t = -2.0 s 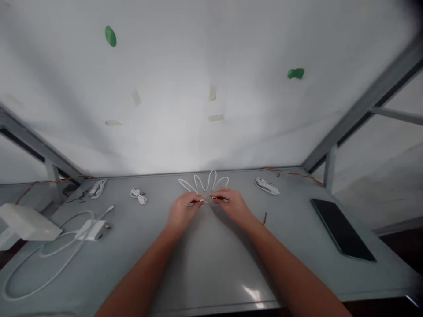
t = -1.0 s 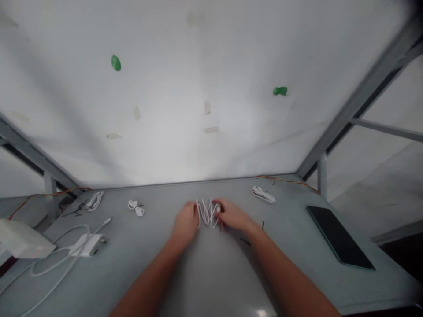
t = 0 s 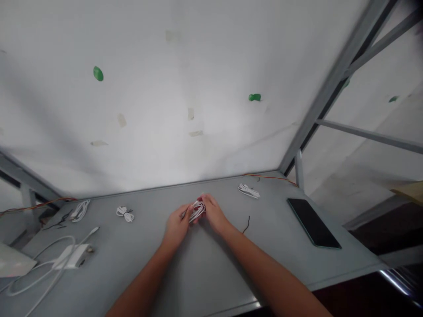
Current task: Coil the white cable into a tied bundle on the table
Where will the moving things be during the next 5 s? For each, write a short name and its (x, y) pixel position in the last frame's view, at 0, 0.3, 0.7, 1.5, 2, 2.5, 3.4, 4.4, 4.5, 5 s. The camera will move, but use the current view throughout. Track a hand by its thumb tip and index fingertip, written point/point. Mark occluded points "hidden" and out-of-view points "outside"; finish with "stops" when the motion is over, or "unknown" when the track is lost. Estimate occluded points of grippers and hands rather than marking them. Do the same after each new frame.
white USB cable: (196, 210) (192, 214) (197, 210) (188, 201) (188, 201) (189, 205) (192, 207) (190, 212) (189, 212) (194, 207)
black twist tie: (247, 225) (247, 225) (247, 225) (215, 189) (189, 206) (185, 207) hidden (189, 210) (188, 210) (195, 207)
left hand: (193, 206)/(197, 207) (186, 201)/(191, 210) (196, 210)/(196, 215) (188, 201)/(189, 210) (189, 202)/(189, 213) (190, 206)/(190, 215) (189, 208)/(195, 208) (190, 202)/(192, 209) (193, 205)/(193, 207) (188, 209)/(195, 220)
right hand: (200, 194)/(198, 202) (193, 199)/(194, 207) (219, 210)/(215, 206) (216, 191)/(220, 194) (197, 210)/(194, 211) (194, 215)/(185, 215) (196, 214)/(187, 212) (197, 210)/(192, 212) (197, 211)/(193, 214) (199, 208)/(199, 210)

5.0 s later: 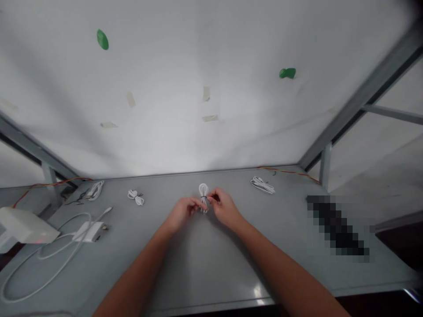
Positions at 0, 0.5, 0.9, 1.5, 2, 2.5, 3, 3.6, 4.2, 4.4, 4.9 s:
white USB cable: (204, 197) (202, 200) (196, 193) (198, 196) (198, 196) (198, 196) (198, 196) (198, 196) (198, 196) (197, 192) (141, 192)
white USB cable: (262, 185) (262, 185) (262, 185) (262, 185) (262, 185) (262, 185) (262, 185) (262, 185) (262, 185) (262, 185) (220, 192)
black twist tie: (206, 197) (203, 199) (197, 192) (200, 194) (199, 194) (199, 194) (199, 194) (199, 194) (199, 194) (200, 194) (141, 190)
left hand: (198, 199)/(204, 210) (205, 199)/(202, 210) (183, 195)/(187, 191) (203, 207)/(198, 184) (189, 197)/(188, 187) (189, 198)/(187, 187) (189, 197)/(186, 187) (188, 197)/(186, 187) (190, 197)/(192, 189) (205, 209)/(211, 205) (182, 195)/(183, 198)

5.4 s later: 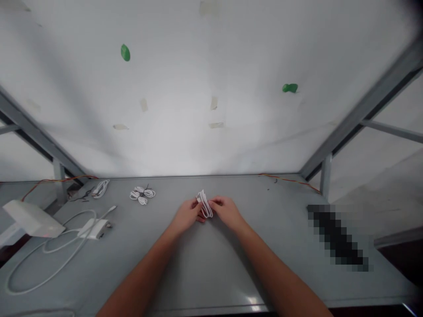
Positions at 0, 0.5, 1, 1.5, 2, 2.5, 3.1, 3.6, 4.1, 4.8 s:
white USB cable: (205, 204) (207, 205) (205, 206) (207, 209) (205, 200) (201, 193) (210, 191) (206, 191) (207, 190) (209, 207)
left hand: (208, 200)/(208, 206) (208, 200)/(207, 200) (209, 200)/(210, 202) (211, 203)/(212, 202) (193, 193)/(189, 193) (136, 183)/(136, 184) (195, 198)/(193, 197) (201, 204)/(201, 203) (169, 185)/(165, 185) (201, 199)/(203, 202)
right hand: (206, 201)/(207, 207) (207, 204)/(209, 201) (207, 202)/(208, 201) (204, 206)/(208, 203) (216, 194)/(217, 195) (266, 179)/(262, 182) (220, 195)/(221, 195) (214, 202)/(208, 200) (243, 182)/(242, 183) (209, 209)/(211, 205)

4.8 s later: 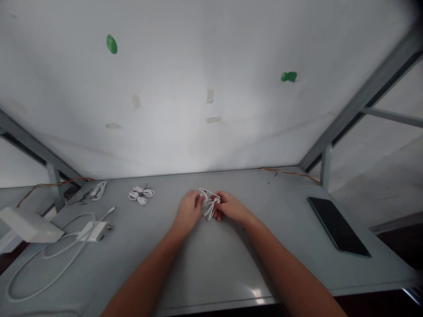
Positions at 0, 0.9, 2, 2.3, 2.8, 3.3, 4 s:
left hand: (201, 196)/(203, 198) (186, 194)/(190, 192) (198, 192)/(197, 189) (203, 199)/(204, 201) (180, 184)/(183, 189) (194, 191)/(197, 196) (200, 192)/(201, 194)
right hand: (210, 206)/(211, 201) (222, 188)/(222, 197) (218, 187)/(216, 195) (215, 190)/(215, 197) (214, 189)/(215, 194) (217, 187)/(216, 192) (211, 189)/(213, 202)

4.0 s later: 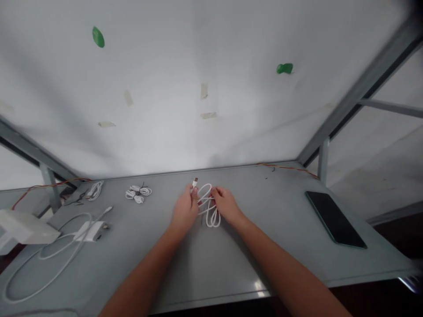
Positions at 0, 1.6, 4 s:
white USB cable: (208, 204) (202, 191) (200, 197)
right hand: (208, 186)/(210, 198) (264, 233)/(262, 227) (201, 201)/(199, 204)

